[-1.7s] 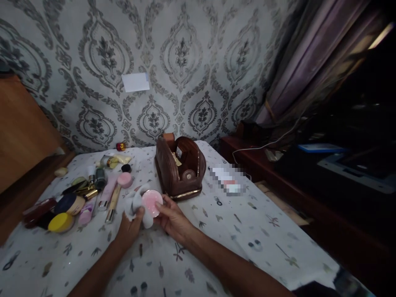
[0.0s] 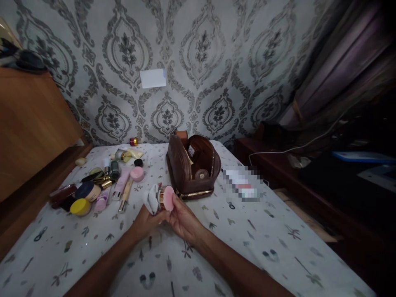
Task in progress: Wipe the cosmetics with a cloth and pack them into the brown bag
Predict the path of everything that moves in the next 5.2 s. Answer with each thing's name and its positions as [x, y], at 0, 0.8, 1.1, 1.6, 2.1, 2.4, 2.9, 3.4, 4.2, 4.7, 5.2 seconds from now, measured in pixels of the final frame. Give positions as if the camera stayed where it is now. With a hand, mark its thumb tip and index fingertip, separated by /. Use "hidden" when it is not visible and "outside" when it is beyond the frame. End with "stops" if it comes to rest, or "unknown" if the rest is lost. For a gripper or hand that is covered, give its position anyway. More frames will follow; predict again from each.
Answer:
small jar with pink lid: [166, 198] [162, 195] [167, 188] [200, 145] [197, 150] hidden hidden hidden hidden hidden [198, 159]
white wiping cloth: [152, 200] [149, 196] [146, 197] [145, 196] [147, 197] [148, 197] [148, 197] [150, 199] [152, 202] stops
left hand: [168, 208]/[167, 194] [155, 197]/[153, 193] [153, 195]/[152, 190] [154, 192]/[153, 191] [156, 194]/[154, 193] [157, 194]/[155, 192] [157, 195]/[155, 193] [158, 197]/[156, 193] [158, 201]/[158, 196] stops
right hand: [171, 191]/[164, 191] [166, 201]/[172, 203] [171, 195]/[174, 196] [203, 144]/[207, 145] [196, 145]/[198, 144] [197, 149]/[195, 148] [197, 159]/[197, 153] [200, 162]/[200, 154] [195, 162]/[194, 157] [200, 146]/[199, 145] [208, 161]/[202, 161]

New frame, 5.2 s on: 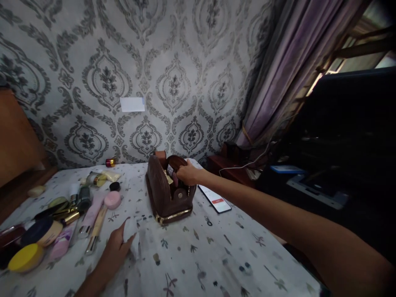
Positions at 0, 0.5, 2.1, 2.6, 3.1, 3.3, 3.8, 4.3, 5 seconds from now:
white wiping cloth: [130, 231] [131, 231] [128, 226] [127, 226] [125, 231] [125, 232] [124, 218] [111, 198] [95, 175]
frosted jar with gold lid: [98, 179] [98, 179] [98, 179] [98, 179] [98, 179] [98, 179] [98, 179] [98, 176] [99, 170]
left hand: [136, 230]/[135, 225] [138, 229]/[138, 227] [128, 226]/[127, 211] [126, 230]/[132, 219] unknown
right hand: [185, 180]/[180, 180] [184, 180]/[180, 181] [133, 235]/[128, 228] [132, 236]/[127, 229] [132, 238]/[127, 238] [133, 238]/[128, 241] [134, 238]/[128, 241] [135, 239]/[128, 241] [135, 236]/[130, 232]

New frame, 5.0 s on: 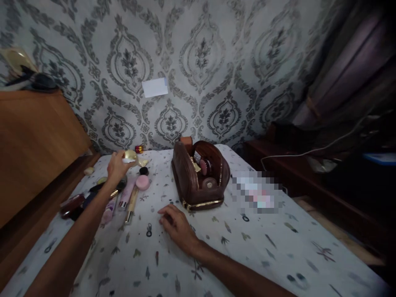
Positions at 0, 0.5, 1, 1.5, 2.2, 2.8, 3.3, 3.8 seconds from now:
white wiping cloth: [126, 161] [150, 219] [160, 231] [144, 218] [145, 221] [140, 221] [140, 232] [144, 230]
frosted jar with gold lid: [129, 157] [160, 213] [158, 218] [155, 224] [159, 212] [156, 219] [152, 217] [159, 220]
left hand: [135, 161]/[128, 155] [160, 214]/[157, 203] [164, 222]/[169, 208] [152, 207]/[160, 204] [155, 216]/[156, 198] [148, 208]/[154, 202] [145, 199]/[152, 201] [150, 206]/[157, 204]
right hand: [163, 219]/[158, 215] [156, 223]/[161, 200] [157, 225]/[156, 208] [151, 231]/[153, 212] [152, 222]/[161, 203] [146, 234]/[155, 212] [150, 231]/[156, 206] [150, 231]/[158, 206]

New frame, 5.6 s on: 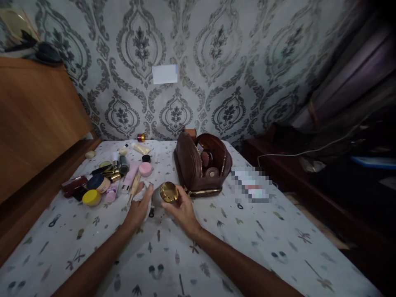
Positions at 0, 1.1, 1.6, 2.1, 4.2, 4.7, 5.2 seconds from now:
white wiping cloth: [144, 197] [145, 212] [145, 212] [148, 199] hidden hidden [156, 205]
frosted jar with gold lid: [167, 195] [156, 202] [161, 199] [153, 214] hidden hidden [205, 167]
left hand: [150, 185]/[150, 186] [149, 183]/[154, 188] [152, 184]/[158, 191] [154, 191]/[157, 192] unknown
right hand: [160, 204]/[167, 187] [161, 207]/[153, 200] [169, 193]/[157, 193] [159, 233]/[154, 197] unknown

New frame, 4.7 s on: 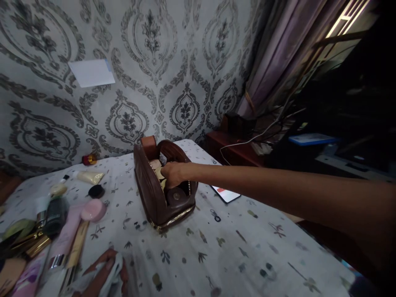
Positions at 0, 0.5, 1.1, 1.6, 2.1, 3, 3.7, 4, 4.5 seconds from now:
white wiping cloth: hidden [106, 278] [109, 292] outside [83, 292] outside outside outside outside
dark red bottle with white cap: outside outside outside outside outside outside outside outside [88, 271]

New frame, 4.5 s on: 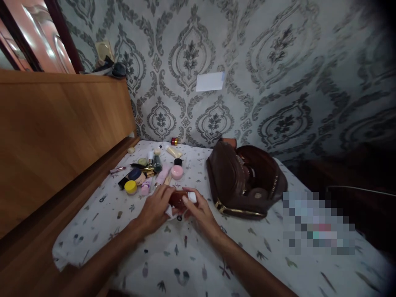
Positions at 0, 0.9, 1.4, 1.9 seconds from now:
white wiping cloth: [170, 211] hidden hidden [114, 180]
dark red bottle with white cap: [181, 199] [170, 192] [169, 194] [173, 191]
right hand: [184, 196]/[182, 192] [177, 190]/[179, 185] [175, 195]/[179, 185] [180, 190]/[180, 184]

